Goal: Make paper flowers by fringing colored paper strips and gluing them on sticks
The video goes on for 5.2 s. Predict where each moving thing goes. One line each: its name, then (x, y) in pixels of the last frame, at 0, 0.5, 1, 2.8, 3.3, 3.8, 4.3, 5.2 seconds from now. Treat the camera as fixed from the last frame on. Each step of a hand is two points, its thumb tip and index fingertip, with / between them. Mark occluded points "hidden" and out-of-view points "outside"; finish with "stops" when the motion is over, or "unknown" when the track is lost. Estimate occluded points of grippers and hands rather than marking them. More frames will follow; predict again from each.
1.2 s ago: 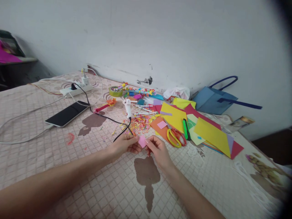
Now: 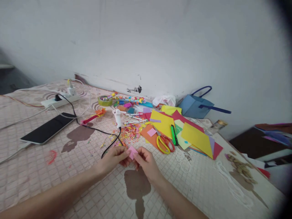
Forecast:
scissors with red and yellow handles: (163, 141) (163, 141) (164, 139) (137, 163) (131, 175) (132, 173) stops
small pink paper square: (132, 153) (134, 150) (129, 151) hidden (118, 131) (122, 135) stops
left hand: (133, 151)/(130, 160) (133, 152)/(128, 158) (131, 148)/(126, 151) unknown
right hand: (134, 154)/(135, 158) (134, 154)/(135, 159) (153, 141)/(154, 144) (143, 159)/(127, 167) (138, 159)/(117, 184) (140, 157)/(119, 181) (140, 158)/(125, 177) (138, 159)/(127, 178)

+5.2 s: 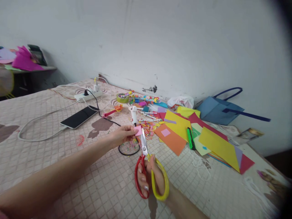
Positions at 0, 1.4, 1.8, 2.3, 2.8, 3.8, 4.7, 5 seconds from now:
scissors with red and yellow handles: (149, 165) (150, 165) (156, 160) (175, 138) (176, 139) (179, 142) stops
small pink paper square: (138, 131) (138, 133) (138, 135) (134, 131) (138, 138) (145, 147) stops
left hand: (139, 132)/(135, 134) (140, 134)/(137, 136) (139, 134)/(134, 136) (135, 132)/(130, 133) (141, 138)/(135, 140) (148, 147)/(144, 148) (148, 150)/(145, 149) (148, 150)/(144, 150)
right hand: (153, 154)/(141, 170) (152, 154)/(142, 170) (158, 151)/(148, 164) (172, 140)/(176, 139) (174, 138)/(175, 139) (157, 146)/(156, 142) (150, 150)/(150, 152) (149, 150)/(150, 152)

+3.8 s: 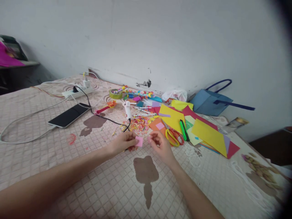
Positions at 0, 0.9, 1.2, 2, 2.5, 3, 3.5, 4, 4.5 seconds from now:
right hand: (151, 140)/(150, 136) (144, 144)/(144, 145) (143, 144)/(144, 146) (143, 143)/(142, 146) (144, 143)/(143, 145) (143, 143)/(143, 145) (144, 143)/(143, 145) (143, 144)/(142, 148) (141, 144)/(142, 149)

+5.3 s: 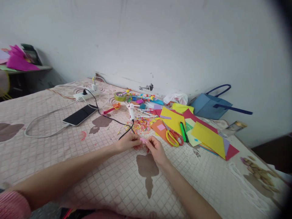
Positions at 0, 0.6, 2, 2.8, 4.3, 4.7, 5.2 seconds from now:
small pink paper square: (143, 141) (142, 141) (140, 137) (152, 138) (141, 138) stops
small pink paper square: hidden hidden (140, 138) (137, 154) stops
left hand: (145, 142)/(141, 146) (144, 142)/(137, 143) (141, 134)/(137, 140) (139, 153)/(135, 150) (140, 137)/(140, 135) (139, 141)/(140, 140) (141, 137)/(139, 138)
right hand: (145, 141)/(146, 145) (153, 137)/(150, 136) (142, 138)/(142, 143) (151, 141)/(152, 138) (142, 140)/(143, 140) (143, 139)/(144, 141) (141, 140)/(142, 142)

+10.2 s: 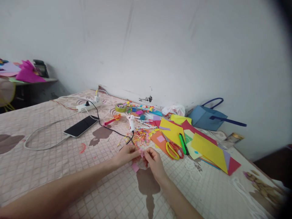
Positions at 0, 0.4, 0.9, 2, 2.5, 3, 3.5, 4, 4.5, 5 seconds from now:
scissors with red and yellow handles: (172, 147) (172, 147) (172, 147) (172, 147) (170, 146) (171, 147) (171, 138) (159, 145) (157, 147) (155, 149)
small pink paper square: (141, 153) (142, 153) (141, 152) (140, 155) (137, 146) (137, 143) (142, 142) (147, 150) (144, 151) (145, 153)
left hand: (144, 152)/(139, 158) (144, 152)/(140, 158) (141, 149)/(137, 154) (141, 152)/(138, 155) (138, 143)/(134, 146) (137, 141)/(133, 144) (143, 141)/(138, 143) (149, 150)/(144, 152) (147, 149)/(142, 153) (148, 156)/(142, 159)
right hand: (144, 151)/(145, 158) (144, 152)/(145, 158) (141, 153)/(143, 159) (142, 153)/(143, 159) (170, 145)/(174, 146) (170, 146)/(175, 146) (162, 140)/(165, 143) (149, 148)/(153, 149) (147, 151)/(152, 151) (146, 151)/(151, 152)

